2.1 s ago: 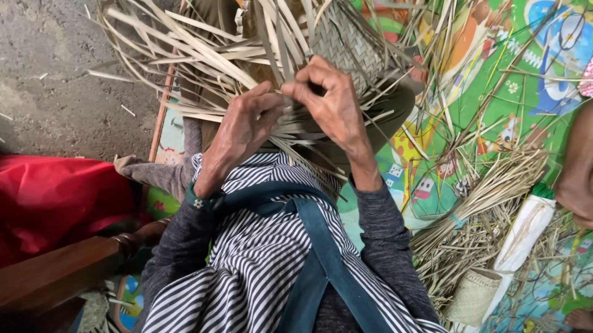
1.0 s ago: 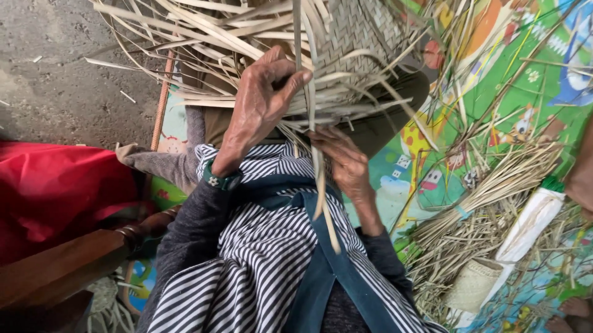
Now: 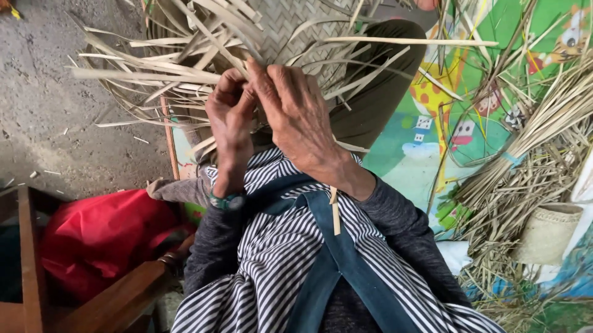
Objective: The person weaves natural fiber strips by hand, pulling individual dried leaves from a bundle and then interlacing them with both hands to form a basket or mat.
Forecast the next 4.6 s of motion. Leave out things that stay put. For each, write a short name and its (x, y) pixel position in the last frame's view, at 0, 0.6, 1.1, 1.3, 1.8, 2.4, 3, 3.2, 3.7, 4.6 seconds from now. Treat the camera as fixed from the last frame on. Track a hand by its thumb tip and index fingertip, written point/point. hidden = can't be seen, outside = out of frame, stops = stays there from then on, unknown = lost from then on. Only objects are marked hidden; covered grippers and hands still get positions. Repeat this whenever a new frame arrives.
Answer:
partly woven leaf-strip basket: (273, 39) (274, 50) (275, 59) (268, 58) (265, 56) (269, 55) (275, 56) (275, 57) (264, 59) (269, 58)
left hand: (257, 86)/(252, 79) (264, 84)/(244, 68) (268, 79)/(227, 46) (269, 91)/(212, 48) (262, 95)/(252, 77) (263, 102)/(260, 94) (247, 87)/(254, 86) (253, 90)/(251, 95) (254, 113)/(257, 85) (266, 105)/(257, 93)
right hand: (263, 94)/(249, 57) (260, 99)/(271, 89) (262, 165)/(237, 137) (270, 75)/(265, 69) (270, 71)/(265, 69) (266, 67)/(260, 63) (280, 96)/(288, 98) (275, 115)/(266, 115) (249, 64)/(224, 64) (270, 78)/(286, 78)

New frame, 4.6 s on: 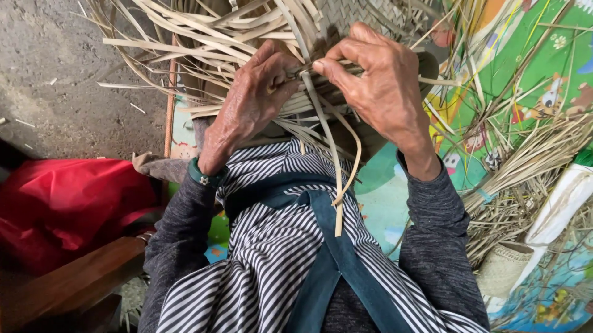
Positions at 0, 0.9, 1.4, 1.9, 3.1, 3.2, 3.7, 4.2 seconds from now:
left hand: (302, 88)/(297, 74) (301, 76)/(295, 85) (304, 69)/(292, 83) (299, 67)/(290, 80) (302, 83)/(284, 93) (296, 79)/(284, 90) (292, 83)/(294, 86) (290, 85)/(289, 89)
right hand: (318, 61)/(334, 64) (327, 48)/(345, 58) (316, 80)/(307, 57) (311, 75)/(302, 66) outside (316, 16)/(317, 22) (303, 69)/(296, 36) (292, 62)/(299, 58)

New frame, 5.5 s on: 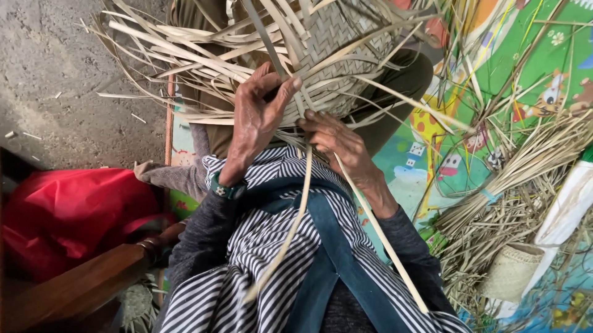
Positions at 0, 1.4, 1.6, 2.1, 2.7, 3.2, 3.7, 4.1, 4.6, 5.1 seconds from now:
partly woven leaf-strip basket: (315, 51) (309, 50) (311, 55) (314, 51) (315, 53) (310, 49) (311, 47) (310, 45) (300, 44) (301, 44)
left hand: (296, 77)/(288, 102) (291, 100)/(294, 94) (294, 98)/(297, 93) (304, 103)/(300, 103) (294, 113)/(298, 99) (295, 96)/(297, 89) (285, 215)/(299, 193) (290, 79)/(287, 89) (274, 99)/(264, 94) (281, 105)/(282, 102)
right hand: (317, 147)/(305, 139) (306, 117)/(298, 111) (301, 117)/(292, 110) (305, 101)/(303, 75) (300, 102)/(300, 95) (284, 176)/(264, 159) (313, 93)/(313, 87) (307, 108)/(303, 103) (292, 66)/(265, 68) (276, 60)/(255, 59)

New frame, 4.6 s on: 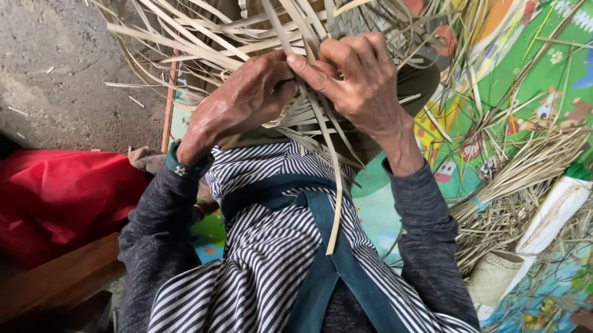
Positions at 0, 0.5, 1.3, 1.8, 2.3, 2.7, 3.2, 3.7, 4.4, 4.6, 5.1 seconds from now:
partly woven leaf-strip basket: (324, 39) (324, 39) (328, 44) (328, 43) (329, 43) (330, 43) (328, 42) (326, 42) (330, 43) (330, 46) (336, 50)
left hand: (290, 92)/(281, 86) (296, 99)/(297, 96) (303, 100)/(305, 84) (307, 91)/(309, 82) (301, 74)/(286, 98) (305, 69)/(303, 82) (309, 84)/(301, 90) (306, 83)/(313, 75) (306, 96)/(309, 96) (304, 98)/(308, 93) (323, 98)/(301, 111)
right hand: (312, 61)/(287, 59) (297, 52)/(279, 48) (328, 59)/(340, 68) (326, 58)/(340, 67) (362, 49)/(371, 57) (342, 72)/(334, 67) (326, 59)/(314, 48) (315, 72)/(316, 65) (304, 68)/(314, 70) (311, 55)/(321, 60) (325, 132)/(320, 131)

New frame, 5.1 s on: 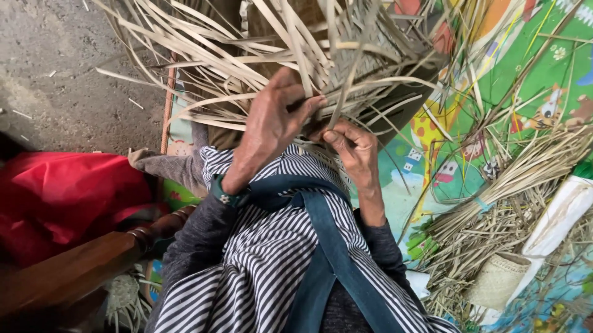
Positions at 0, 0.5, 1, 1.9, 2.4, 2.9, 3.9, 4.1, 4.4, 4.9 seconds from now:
partly woven leaf-strip basket: (334, 56) (337, 54) (344, 40) (338, 43) (332, 34) (330, 36) stops
left hand: (321, 103)/(300, 116) (317, 92)/(311, 103) (344, 96)/(338, 90) (317, 89)/(307, 85) (301, 74)/(295, 46) (312, 77)/(287, 13) (292, 69)/(280, 67) (295, 78)/(289, 75) (292, 84)/(279, 70) (299, 91)/(294, 79)
right hand: (324, 136)/(319, 136) (346, 175)/(338, 186) (323, 134)/(324, 146) (318, 117)/(314, 103) (302, 87)/(304, 77) (224, 233)/(208, 215) (321, 70)/(306, 53) (317, 66)/(307, 51) (312, 68)/(304, 60) (309, 64)/(309, 59)

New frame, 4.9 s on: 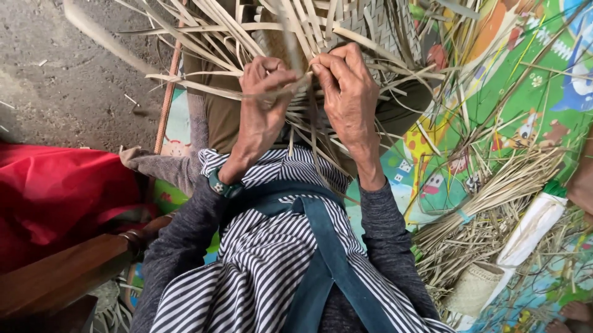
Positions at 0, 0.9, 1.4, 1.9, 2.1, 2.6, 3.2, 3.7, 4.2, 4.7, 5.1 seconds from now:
left hand: (302, 92)/(299, 79) (303, 65)/(293, 66) (292, 89)/(305, 76) (297, 87)/(301, 80) (295, 83)/(302, 74) (298, 93)/(298, 75) (304, 85)/(307, 66) (292, 85)/(298, 76) (303, 79)/(309, 67) (315, 73)/(316, 63) (320, 77)/(325, 59)
right hand: (315, 66)/(315, 61) (312, 80)/(306, 58) (332, 83)/(327, 87) (321, 82)/(311, 96) (297, 87)/(282, 90) (331, 59)/(318, 49) (329, 65)/(336, 62) (316, 61)/(308, 62) (327, 60)/(316, 61) (327, 59)/(331, 56) (336, 59)/(343, 58)

